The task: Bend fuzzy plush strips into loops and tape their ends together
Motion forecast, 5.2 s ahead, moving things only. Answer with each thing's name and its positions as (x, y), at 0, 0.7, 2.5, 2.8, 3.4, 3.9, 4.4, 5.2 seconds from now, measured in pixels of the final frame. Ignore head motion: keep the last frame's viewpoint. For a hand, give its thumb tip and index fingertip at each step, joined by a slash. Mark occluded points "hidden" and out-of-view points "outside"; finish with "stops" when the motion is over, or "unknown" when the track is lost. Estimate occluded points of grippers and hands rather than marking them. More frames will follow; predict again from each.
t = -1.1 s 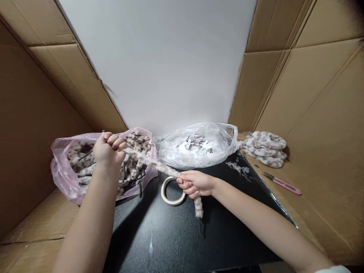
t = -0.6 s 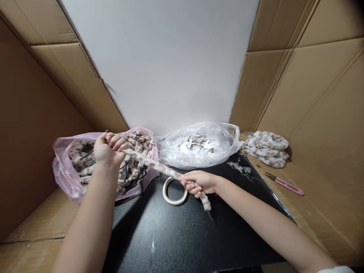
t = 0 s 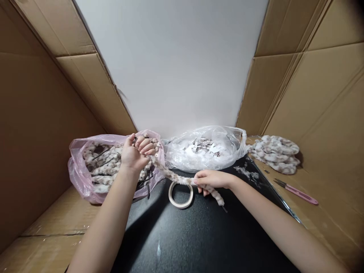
fuzzy white and brown plush strip: (172, 177) (174, 178) (162, 158) (160, 160) (160, 161) (182, 184) (184, 193) (169, 171)
left hand: (136, 133)/(133, 147) (131, 135)/(132, 144) (103, 144)/(100, 150) (97, 144)/(93, 150) (95, 144)/(91, 152) (153, 146)/(149, 143) (192, 163)/(192, 162) (161, 136)/(165, 141)
right hand: (192, 182)/(196, 187) (207, 204)/(208, 194) (209, 164)/(218, 169) (209, 166)/(220, 172) (210, 169)/(220, 175) (210, 167)/(210, 169) (208, 153)/(206, 152) (190, 230)/(186, 199)

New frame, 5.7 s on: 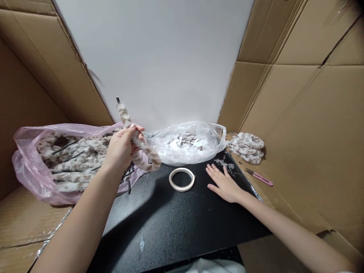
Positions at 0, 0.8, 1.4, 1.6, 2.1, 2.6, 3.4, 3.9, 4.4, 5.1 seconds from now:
fuzzy white and brown plush strip: (149, 165) (150, 167) (149, 167) (150, 168) (149, 167) (149, 166) (151, 166) (152, 168) (155, 170) (180, 203)
left hand: (139, 126)/(143, 131) (143, 128)/(149, 132) (143, 127)/(147, 132) (143, 127)/(148, 132) (141, 127)/(146, 131) (141, 126)/(146, 131) (143, 127)/(149, 131) (146, 129)/(150, 134) (151, 130)/(154, 137) (199, 177)/(197, 186)
right hand: (207, 185)/(205, 169) (169, 217)/(164, 187) (207, 193)/(206, 173) (198, 229)/(190, 197) (212, 219)/(203, 191) (218, 205)/(211, 180) (228, 206)/(223, 183) (228, 164)/(230, 149) (223, 181)/(223, 165) (200, 161)/(191, 164)

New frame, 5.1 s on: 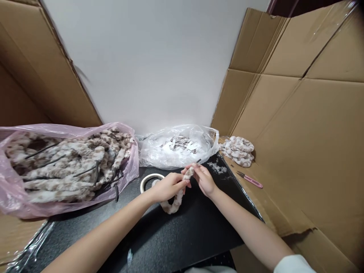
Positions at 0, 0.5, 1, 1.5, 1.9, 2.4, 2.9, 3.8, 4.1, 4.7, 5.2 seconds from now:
fuzzy white and brown plush strip: (172, 209) (175, 166) (163, 161) (168, 178) (170, 190) (180, 194) (183, 194) (169, 197) (170, 197) (170, 199) (173, 189)
left hand: (192, 181)/(190, 190) (148, 145)/(148, 146) (115, 130)/(110, 125) (126, 145)/(130, 137) (157, 154)/(161, 152) (185, 166)/(186, 173) (189, 179)/(185, 187) (187, 177)/(182, 188) (187, 178)/(182, 188) (186, 177)/(182, 188) (184, 174)/(175, 185)
right hand: (194, 164)/(185, 168) (221, 155)/(224, 162) (217, 156)/(219, 162) (214, 156)/(215, 166) (209, 158)/(209, 164) (179, 191)/(179, 184) (185, 180)/(186, 182) (190, 176)/(190, 176) (191, 176)/(192, 175) (193, 174)/(194, 173) (202, 165)/(203, 165)

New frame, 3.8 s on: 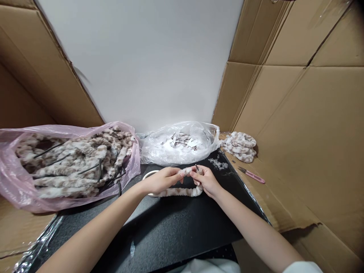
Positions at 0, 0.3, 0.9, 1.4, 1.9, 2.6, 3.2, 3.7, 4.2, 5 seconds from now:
fuzzy white and brown plush strip: (169, 193) (170, 193) (170, 195) (173, 185) (169, 199) (177, 209) (176, 203) (170, 193) (172, 196) (168, 206)
small white tag: hidden hidden hidden hidden hidden hidden hidden hidden (181, 133) (184, 171)
left hand: (187, 173)/(182, 184) (186, 174)/(182, 184) (185, 174)/(182, 184) (182, 170)/(175, 181) (185, 174)/(183, 181) (184, 166)/(184, 175) (169, 157)/(173, 158) (152, 139)/(156, 149) (154, 147)/(147, 154) (182, 168)/(180, 168)
right hand: (189, 172)/(189, 172) (191, 172)/(192, 171) (193, 170)/(194, 169) (201, 161)/(203, 161) (192, 171)/(193, 171) (179, 145)/(181, 146) (176, 147)/(176, 147) (177, 147)/(176, 146) (181, 129)/(179, 136) (184, 164)/(186, 167)

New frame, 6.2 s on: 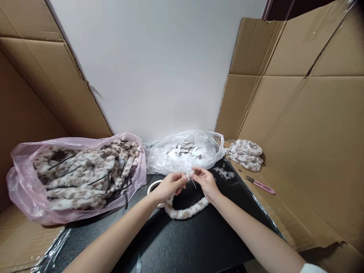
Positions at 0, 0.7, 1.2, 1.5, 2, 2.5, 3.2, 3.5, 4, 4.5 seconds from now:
fuzzy white and brown plush strip: (177, 215) (179, 208) (179, 209) (179, 210) (183, 209) (183, 211) (184, 210) (183, 212) stops
small white tag: (193, 183) (194, 180) hidden hidden hidden hidden hidden hidden (193, 196) (193, 194)
left hand: (191, 178)/(185, 185) (190, 178)/(188, 188) (190, 176)/(186, 186) (191, 177)/(188, 186) (190, 177)/(187, 190) (192, 181)/(184, 192) (189, 177)/(182, 187) (189, 180)/(187, 191) (193, 183)/(185, 195) (190, 177)/(186, 188)
right hand: (191, 175)/(192, 170) (194, 172)/(193, 170) (191, 177)/(189, 174) (190, 177)/(189, 175) (194, 176)/(191, 174) (188, 183)/(181, 179) (190, 182)/(191, 181) (193, 182)/(190, 184) (191, 185)/(190, 191) (190, 183)/(187, 178)

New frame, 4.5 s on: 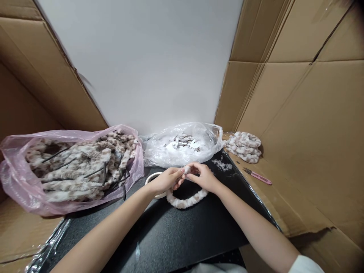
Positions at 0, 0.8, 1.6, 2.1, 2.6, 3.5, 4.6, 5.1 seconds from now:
fuzzy white and brown plush strip: (180, 204) (180, 205) (181, 206) (173, 218) (174, 232) (174, 236) (173, 225) (177, 209)
roll of white tape: (157, 185) (157, 185) (157, 185) (157, 185) (157, 185) (157, 185) (158, 186) (170, 184)
small white tag: (190, 185) (190, 183) (188, 190) (187, 195) (189, 197) (186, 199) hidden hidden
left hand: (187, 169)/(183, 180) (189, 175)/(184, 184) (187, 172)/(183, 182) (185, 186)/(178, 197) (181, 190)/(173, 200) (181, 190)/(177, 204) (172, 182)/(176, 191) (159, 176)/(167, 168)
right hand: (187, 175)/(185, 170) (186, 173)/(185, 175) (186, 176)/(184, 171) (178, 189)/(178, 190) (180, 196)/(177, 192) (179, 192)/(179, 193) (175, 192)/(170, 184) (178, 187)/(176, 188)

